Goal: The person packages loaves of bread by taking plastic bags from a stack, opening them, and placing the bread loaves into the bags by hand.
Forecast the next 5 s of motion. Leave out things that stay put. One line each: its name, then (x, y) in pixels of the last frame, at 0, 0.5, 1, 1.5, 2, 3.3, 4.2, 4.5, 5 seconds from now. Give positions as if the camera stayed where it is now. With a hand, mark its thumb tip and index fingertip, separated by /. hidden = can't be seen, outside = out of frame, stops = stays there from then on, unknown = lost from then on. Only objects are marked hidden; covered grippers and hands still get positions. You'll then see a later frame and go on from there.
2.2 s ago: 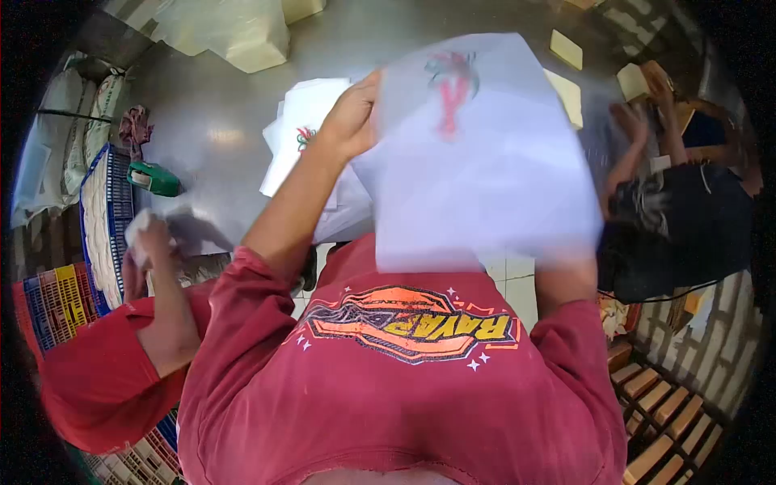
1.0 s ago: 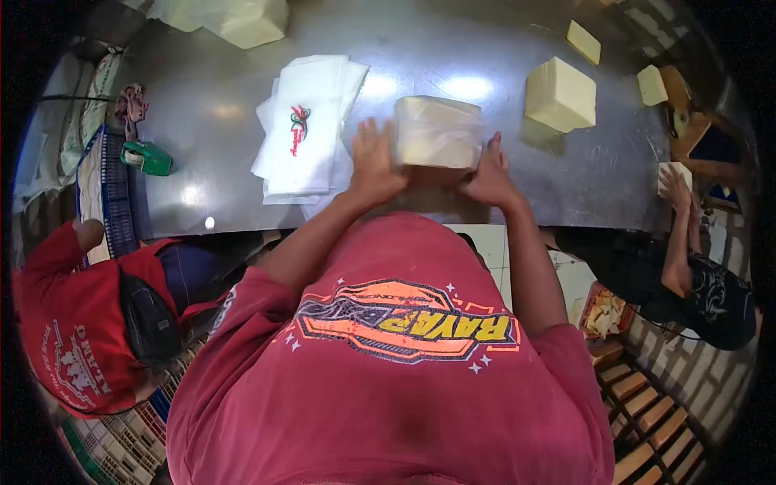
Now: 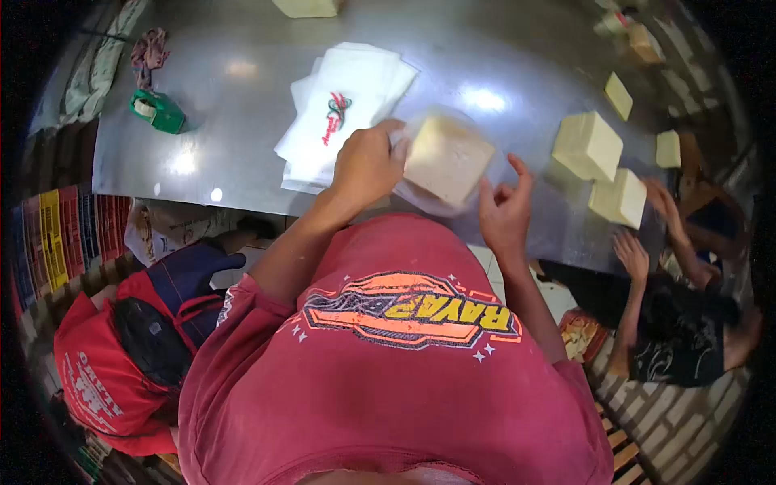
white bread loaf: (447, 159) (263, 53) (189, 7) stops
white bread loaf: (588, 145) (588, 145) (588, 145) (547, 142) (497, 169) (497, 169) (497, 169) (494, 163) (483, 150)
clear plastic bag with logo: (441, 164) (256, 39) (182, 4) stops
clear plastic bag with logo: (337, 114) (337, 114) (344, 115) (358, 99) (496, 204) (506, 101) (484, 134) (484, 147) (474, 140)
left hand: (409, 142)/(401, 128) (184, 22)/(181, 24) (318, 81)/(316, 80) (331, 86)/(321, 72) (445, 188)/(491, 193) (432, 106)/(434, 91) (449, 144)/(434, 113) (479, 188)/(459, 140) (508, 197)/(508, 153)
right hand: (497, 184)/(517, 161) outside (561, 187)/(561, 187) (573, 154)/(565, 142) (516, 226)/(534, 210) (555, 146)/(552, 136) (492, 197)/(519, 154) (483, 200)/(515, 149) (499, 178)/(490, 168)

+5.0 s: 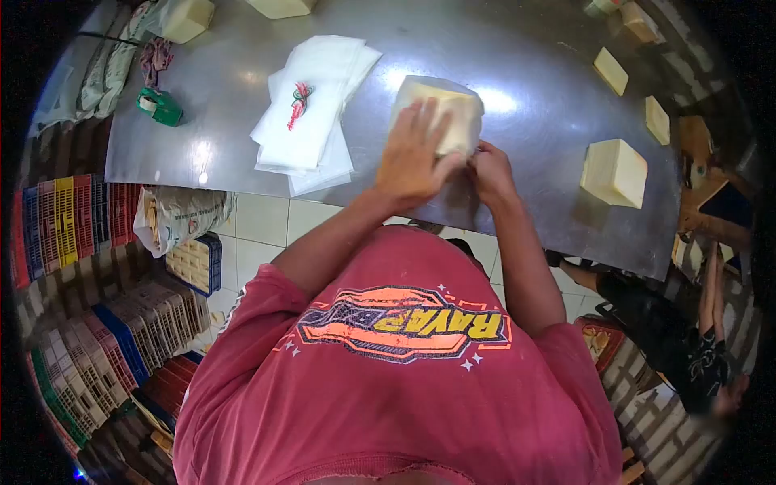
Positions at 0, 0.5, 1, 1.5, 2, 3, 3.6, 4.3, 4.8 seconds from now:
white bread loaf: (441, 119) (403, 112) (316, 75) (192, 38) stops
white bread loaf: (614, 172) (614, 172) (614, 172) (614, 172) (610, 168) (352, 126) (352, 126) (352, 126) (376, 117)
clear plastic bag with logo: (439, 114) (408, 117) (301, 60) (180, 30) stops
clear plastic bag with logo: (303, 104) (303, 104) (303, 104) (311, 87) (314, 87) (257, 62) (353, 152) (418, 104) (409, 118)
left hand: (458, 158)/(451, 109) (349, 94)/(351, 90) (209, 36)/(213, 41) (295, 70)/(293, 67) (268, 73)/(261, 65) (302, 59)/(301, 68) (362, 39)/(388, 40) (365, 101)/(357, 79) (387, 164)/(380, 106)
right hand: (468, 152)/(459, 143) (448, 104)/(462, 81) outside (462, 156)/(465, 144) (633, 177)/(623, 169) outside (533, 42)/(520, 16) (435, 163)/(460, 130) (406, 178)/(443, 131)

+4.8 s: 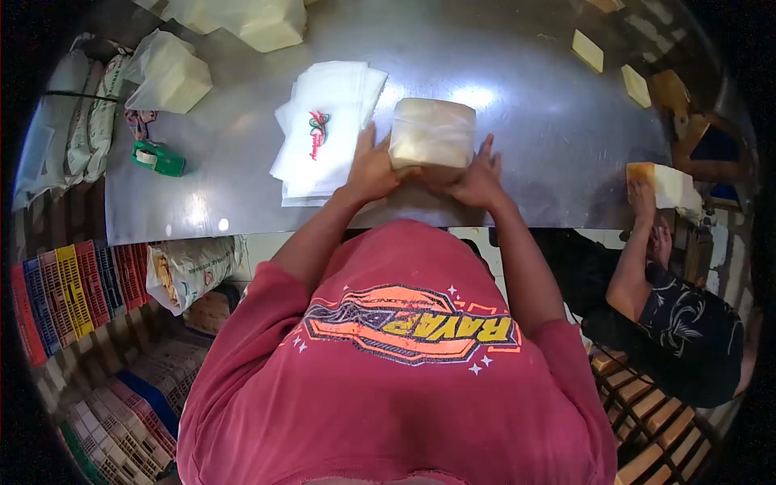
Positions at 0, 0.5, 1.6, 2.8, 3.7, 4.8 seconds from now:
white bread loaf: (432, 136) (411, 132) (218, 93) (167, 86) stops
white bread loaf: (661, 186) (661, 186) (661, 186) (513, 106) (449, 148) (449, 148)
clear plastic bag with logo: (433, 132) (412, 130) (218, 80) (157, 79) stops
clear plastic bag with logo: (320, 130) (320, 130) (320, 130) (323, 115) (417, 99) (434, 103)
left hand: (421, 178)/(402, 125) (391, 143)/(373, 106) (149, 89)/(144, 92) (293, 86)/(286, 82) (355, 76)/(345, 98) (396, 138)/(398, 126)
right hand: (439, 189)/(462, 139) (448, 147)/(437, 137) (221, 25)/(228, 11) (544, 104)/(531, 105) (544, 23)/(551, 12) (495, 139)/(490, 131)

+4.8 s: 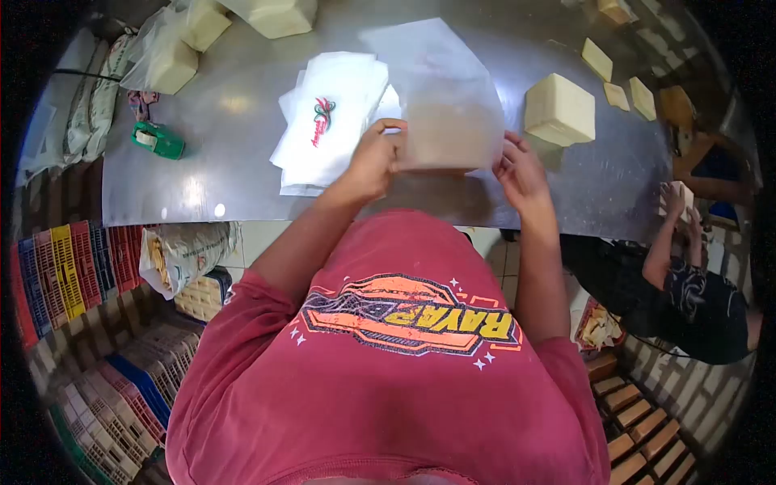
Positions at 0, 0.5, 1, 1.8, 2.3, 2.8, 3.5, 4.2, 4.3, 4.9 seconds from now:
white bread loaf: (441, 139) (447, 132) (450, 131) (433, 147) (348, 115) (187, 62) (172, 181) stops
white bread loaf: (559, 109) (559, 109) (559, 109) (559, 109) (559, 109) (559, 109) (564, 109) (470, 131) (479, 134) (479, 134)
clear plastic bag with logo: (443, 99) (452, 120) (456, 128) (426, 144) (258, 81) (164, 52) (167, 175) stops
clear plastic bag with logo: (325, 120) (325, 120) (325, 120) (325, 120) (325, 120) (325, 120) (332, 119) (436, 116) (485, 155) (535, 112)
left hand: (402, 132)/(404, 120) (440, 174)/(417, 127) (454, 160)/(430, 101) (381, 131)/(377, 127) (251, 68)/(263, 69) (251, 95)/(255, 97) (311, 90)/(306, 88) (404, 134)/(418, 113) (448, 159)/(482, 147) (459, 66)/(448, 70)
right hand: (501, 140)/(497, 132) (451, 185)/(470, 137) (475, 161)/(484, 132) (475, 145)/(485, 120) (409, 5)/outside (208, 6)/outside (579, 140)/(569, 138) (497, 142)/(509, 111) (508, 159)/(525, 110) (648, 101)/(660, 98)

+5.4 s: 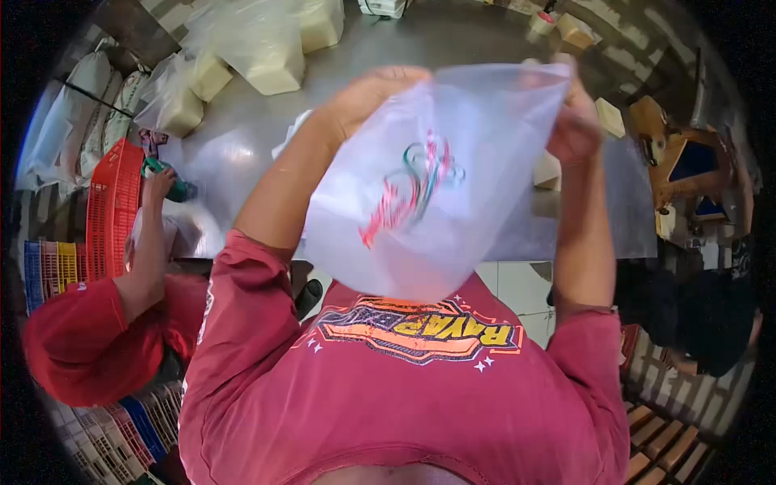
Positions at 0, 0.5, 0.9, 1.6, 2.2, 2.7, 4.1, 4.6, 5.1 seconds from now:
white bread loaf: (436, 172) (436, 172) (436, 172) (441, 168) (407, 166) (357, 120) hidden hidden hidden
white bread loaf with brown crust patch: (547, 170) (547, 170) (547, 170) (547, 170) (547, 170) (547, 170) (485, 156) (449, 191) (449, 191)
clear plastic bag with logo: (430, 182) (440, 117) (438, 168) (437, 167) (410, 166) (377, 118) hidden hidden hidden
clear plastic bag with logo: (311, 164) (311, 164) (311, 164) (311, 164) (311, 164) (311, 164) (338, 123) (428, 162) (452, 149)
left hand: (425, 71)/(437, 83) (389, 149)/(385, 136) (402, 182)/(395, 166) (443, 195)/(411, 146) (363, 166)/(366, 161) (308, 116)/(314, 112) (318, 128)/(311, 125) (413, 169)/(414, 169) (425, 96)/(426, 90)
right hand: (565, 98)/(540, 74) (486, 154)/(488, 142) (463, 203)/(465, 174) (465, 200)/(476, 175) (434, 161)/(420, 146) (432, 57)/(445, 34) (507, 153)/(494, 152) (474, 153)/(471, 149) (503, 103)/(511, 95)

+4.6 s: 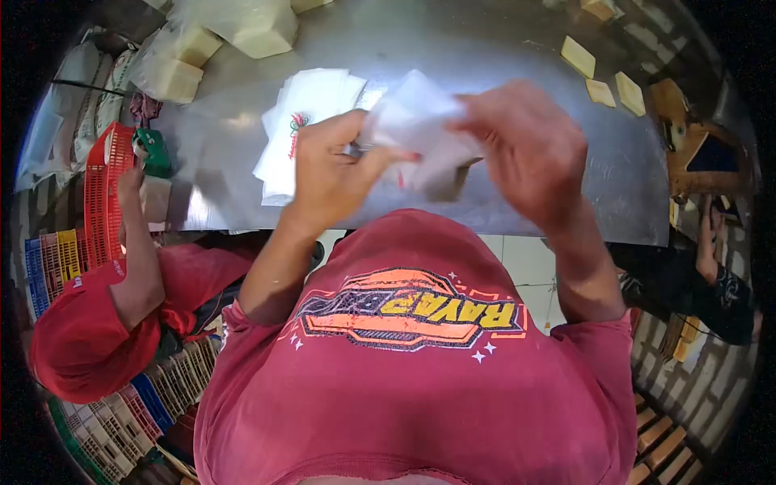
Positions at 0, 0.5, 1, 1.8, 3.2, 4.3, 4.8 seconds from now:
white bread loaf with brown crust patch: (439, 170) (439, 170) (439, 170) (474, 116) (319, 82) hidden hidden
clear plastic bag with logo: (418, 131) (442, 118) (462, 63) (449, 126) (437, 128) hidden hidden
left hand: (399, 140)/(401, 139) (402, 55)/(407, 47) (394, 82)/(387, 69) (439, 170)/(407, 125) (391, 112)/(384, 110) (337, 142)/(326, 114) (348, 203)/(347, 182)
right hand: (472, 124)/(467, 120) (509, 64)/(521, 55) (524, 90)/(519, 80) (458, 180)/(474, 135) (489, 140)/(501, 120) (549, 246)/(575, 253) (540, 102)/(559, 88)

